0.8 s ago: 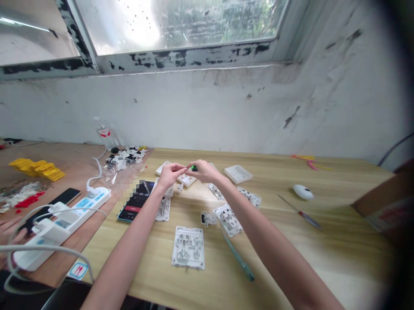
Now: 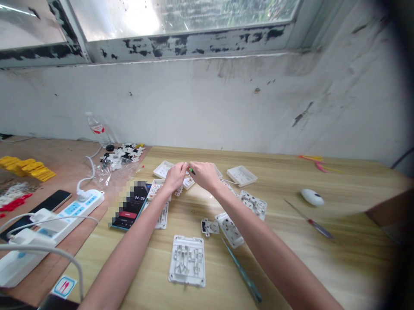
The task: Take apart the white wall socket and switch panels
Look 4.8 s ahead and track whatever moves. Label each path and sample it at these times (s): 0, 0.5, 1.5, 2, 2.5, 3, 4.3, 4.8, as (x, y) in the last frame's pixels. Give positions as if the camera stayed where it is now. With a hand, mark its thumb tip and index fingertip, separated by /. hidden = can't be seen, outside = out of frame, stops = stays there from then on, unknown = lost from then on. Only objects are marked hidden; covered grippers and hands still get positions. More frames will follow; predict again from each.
green and black screwdriver: (192, 171) (191, 173) (238, 194) (228, 190) (218, 181) (238, 202) (279, 255) (331, 268)
white socket base plate: (188, 260) (188, 260) (188, 260) (188, 260) (188, 260) (188, 260) (186, 208) (186, 203)
white switch panel with grey mechanism: (231, 229) (231, 229) (231, 229) (231, 229) (231, 229) (231, 229) (232, 225) (267, 228)
left hand: (187, 164)/(186, 173) (188, 167)/(186, 173) (195, 210)/(193, 212) (180, 182)/(181, 180) (160, 185)/(161, 184) (180, 197)/(178, 194) (191, 219)/(195, 203) (231, 201)/(224, 186)
right hand: (190, 169)/(190, 170) (189, 176)/(190, 169) (215, 196)/(215, 199) (203, 209)/(202, 202) (197, 182)/(198, 185) (207, 212)/(208, 203) (235, 238)/(232, 217) (299, 249)/(283, 226)

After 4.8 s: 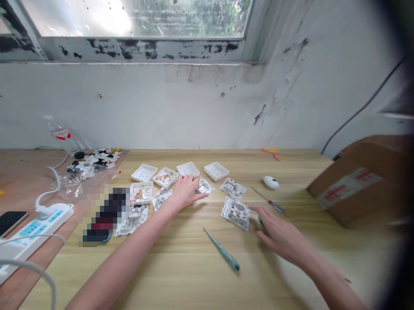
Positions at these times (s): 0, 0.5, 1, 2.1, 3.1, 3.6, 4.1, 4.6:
green and black screwdriver: (281, 235) (280, 212) (279, 206) stops
slim teal screwdriver: (224, 252) (224, 252) (232, 246) (213, 220) (195, 219) (190, 218) (218, 221) (222, 228)
white socket panel with slotted face: (202, 187) (196, 189) (193, 212) (196, 213) (195, 211) (196, 213) (194, 214) (195, 218)
left hand: (208, 194)/(202, 182) (199, 198)/(190, 173) (183, 225)/(193, 201) (193, 219)/(191, 197) (193, 219)/(192, 195) (190, 221)/(192, 198) (192, 218)/(193, 201) (192, 217)/(193, 199)
right hand: (262, 226)/(251, 209) (261, 204)/(255, 194) (235, 249)/(231, 248) (216, 224)/(207, 215) (202, 228)/(196, 226) (201, 232)/(193, 234) (221, 225)/(211, 215) (226, 233)/(217, 224)

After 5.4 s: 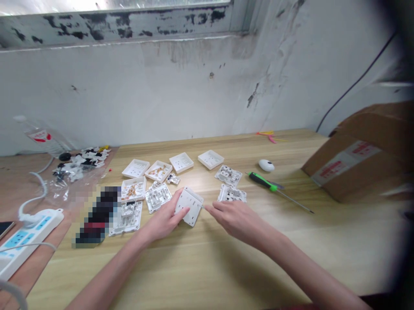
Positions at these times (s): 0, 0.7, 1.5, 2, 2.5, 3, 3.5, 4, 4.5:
slim teal screwdriver: (209, 216) (202, 218) (197, 223) (195, 212) (194, 202) (197, 208) (187, 218) (178, 224) (186, 217)
left hand: (188, 207)/(187, 190) (185, 207)/(182, 199) (185, 205)/(182, 200) (184, 203)/(183, 200) (182, 201)/(180, 199) (182, 201)/(181, 193) (183, 202)/(181, 198) (182, 202)/(180, 204) (182, 201)/(180, 202)
right hand: (218, 213)/(209, 211) (218, 221)/(208, 219) (205, 230)/(199, 232) (192, 218)/(194, 232) (204, 208)/(199, 209) (200, 211)/(197, 213) (197, 224)/(193, 226) (193, 232)/(185, 235) (197, 227)/(191, 228)

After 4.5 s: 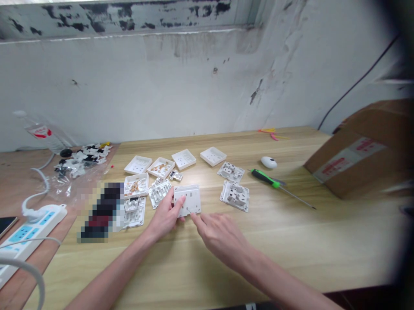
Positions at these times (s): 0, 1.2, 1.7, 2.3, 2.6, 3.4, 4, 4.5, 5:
slim teal screwdriver: (191, 213) (193, 216) (224, 217) (214, 205) (213, 205) (213, 203) (213, 205) (206, 204) (198, 203)
right hand: (202, 223)/(196, 224) (205, 224)/(196, 220) (222, 215)/(213, 208) (212, 205)/(206, 205) (209, 202)/(208, 209) (210, 203)/(203, 206) (210, 203)/(201, 204) (206, 202)/(206, 207) (213, 219)/(202, 223)

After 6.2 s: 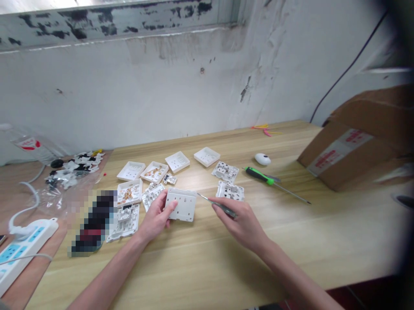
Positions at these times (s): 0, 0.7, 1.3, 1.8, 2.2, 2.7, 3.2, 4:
slim teal screwdriver: (222, 207) (203, 184) (197, 200) (203, 193) (209, 189) (213, 184) (212, 185) (218, 196)
white socket panel with slotted face: (181, 206) (182, 205) (168, 195) (176, 201) (182, 204) (184, 204) (189, 215) (186, 211)
small black and white socket module: hidden hidden (191, 203) (196, 197) (199, 193) stops
left hand: (178, 201)/(178, 196) (179, 202)/(179, 198) (164, 193)/(163, 186) (174, 200)/(171, 188) (179, 204)/(178, 193) (176, 211)/(187, 205) (174, 216)/(185, 216) (180, 207)/(184, 202)
right hand: (215, 206)/(208, 201) (206, 188)/(199, 178) (191, 205)/(188, 200) (201, 197)/(199, 194) (203, 191)/(202, 184) (208, 185)/(206, 186) (208, 187)/(206, 187) (209, 195)/(206, 196)

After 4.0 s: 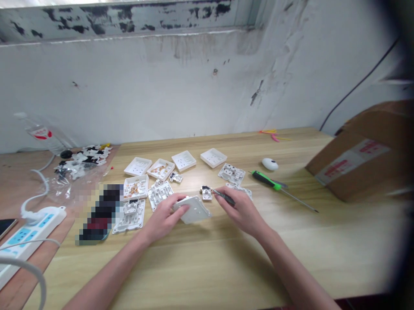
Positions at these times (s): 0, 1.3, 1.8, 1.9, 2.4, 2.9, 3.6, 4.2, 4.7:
slim teal screwdriver: (226, 197) (203, 204) (210, 205) (210, 204) (200, 203) (194, 198) (191, 190) (197, 194) (202, 196)
right hand: (217, 196)/(214, 196) (212, 214)/(203, 214) (208, 204)/(204, 208) (206, 203)/(201, 206) (198, 200)/(198, 206) (196, 197)/(199, 204) (192, 192)/(190, 199) (197, 208)/(193, 214) (206, 202)/(200, 202)

